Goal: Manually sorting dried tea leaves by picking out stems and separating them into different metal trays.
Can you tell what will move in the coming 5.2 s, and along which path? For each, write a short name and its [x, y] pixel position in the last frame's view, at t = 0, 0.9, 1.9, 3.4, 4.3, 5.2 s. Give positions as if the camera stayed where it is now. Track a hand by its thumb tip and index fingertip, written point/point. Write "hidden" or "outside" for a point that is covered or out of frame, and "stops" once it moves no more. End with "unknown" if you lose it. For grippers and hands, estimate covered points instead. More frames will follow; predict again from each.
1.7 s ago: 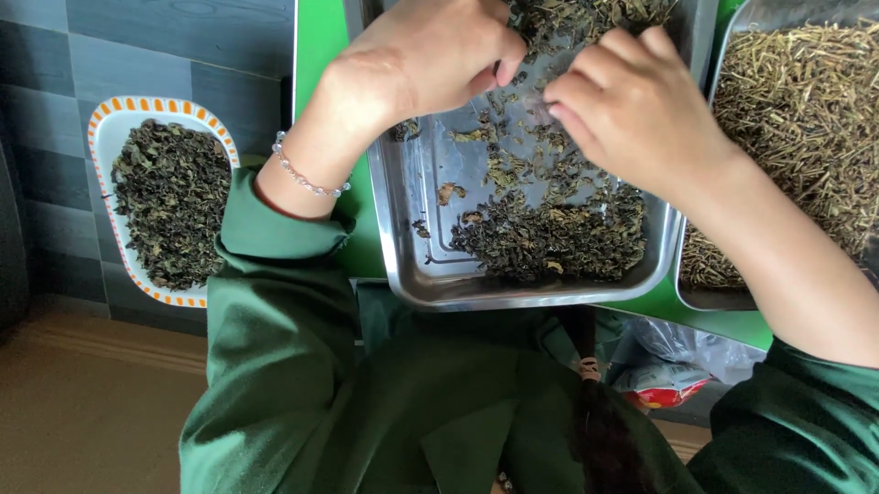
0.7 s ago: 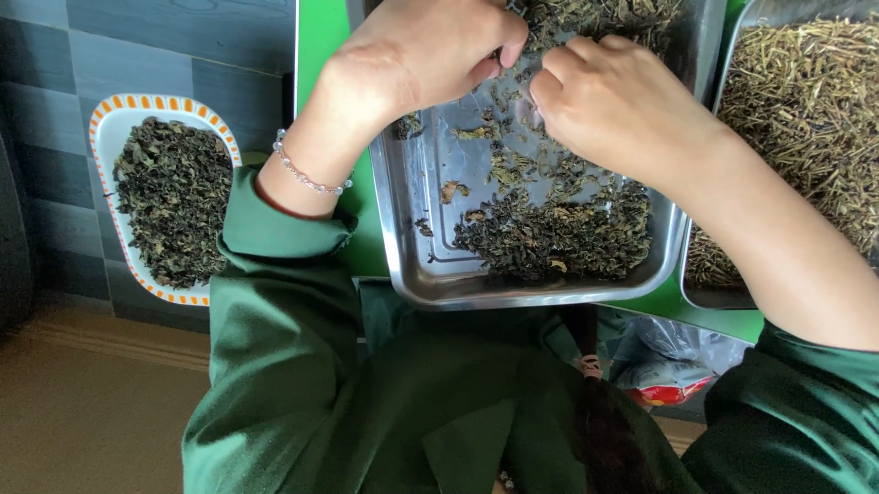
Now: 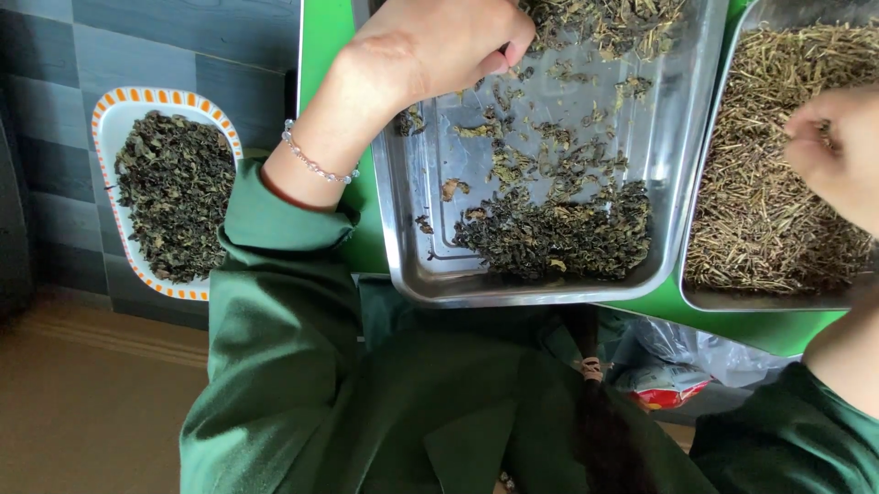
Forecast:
thin tea stem: hidden [525, 72] [527, 49] [607, 81] hidden hidden
left hand: [466, 53]/[491, 70] [501, 57]/[497, 67] [498, 39]/[499, 45] [500, 60]/[515, 64] [469, 46]/[489, 62] unknown
right hand: [794, 134]/[782, 129] [532, 84]/[531, 61] [539, 45]/[531, 47] [618, 77]/[616, 69] [812, 162]/[822, 130] [771, 327]/[759, 316]

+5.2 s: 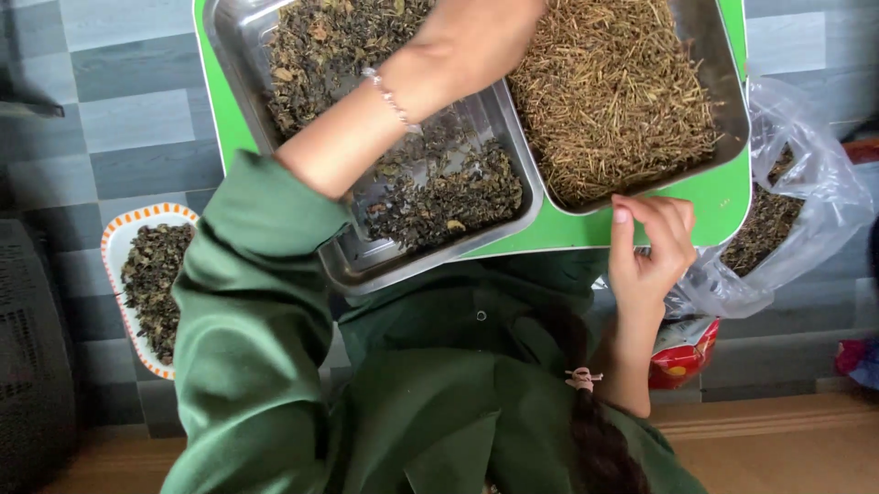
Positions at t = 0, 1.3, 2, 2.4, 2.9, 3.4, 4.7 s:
green lap table: [488, 89] [488, 89] [488, 89] [486, 108] [472, 116] [457, 132] [409, 152]
large steel tray of tea leaves: [385, 117] [385, 117] [385, 117] [385, 135] [393, 135] [391, 148] [392, 143]
steel tray of tea stems: [618, 82] [618, 82] [618, 82] [616, 78] [614, 88] [600, 101] [580, 104]
right hand: [622, 205]/[615, 202] [548, 221]/[553, 208] [739, 205]/[771, 185] [739, 195]/[757, 179] [735, 195]/[748, 180] [734, 198]/[747, 172] [584, 241]/[577, 239]

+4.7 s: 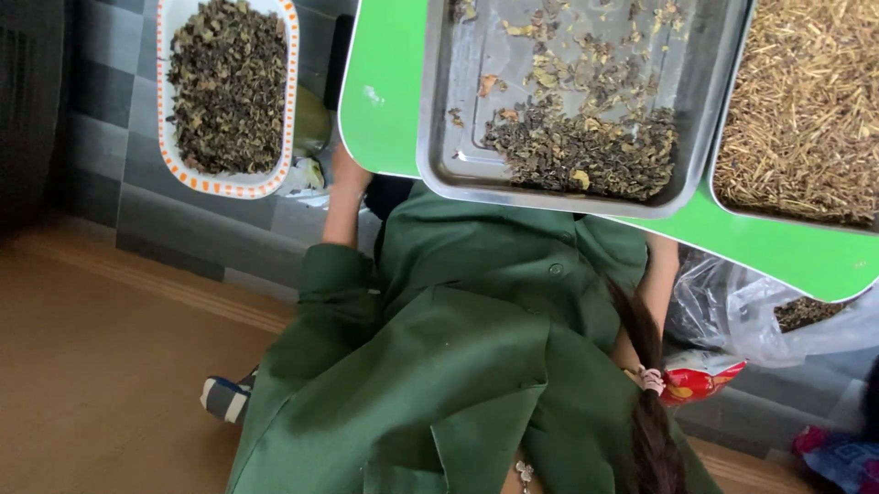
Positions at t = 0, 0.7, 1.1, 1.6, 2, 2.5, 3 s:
left hand: [374, 166]/[370, 129] [367, 160]/[372, 151] [346, 164]/[351, 171] [367, 56]/[370, 52] outside [494, 13]/[496, 3] [502, 24]/[510, 7]
right hand: [649, 244]/[641, 239] [660, 254]/[659, 253] [678, 267]/[683, 280] [822, 217]/[815, 206] [570, 1]/outside [583, 7]/outside outside

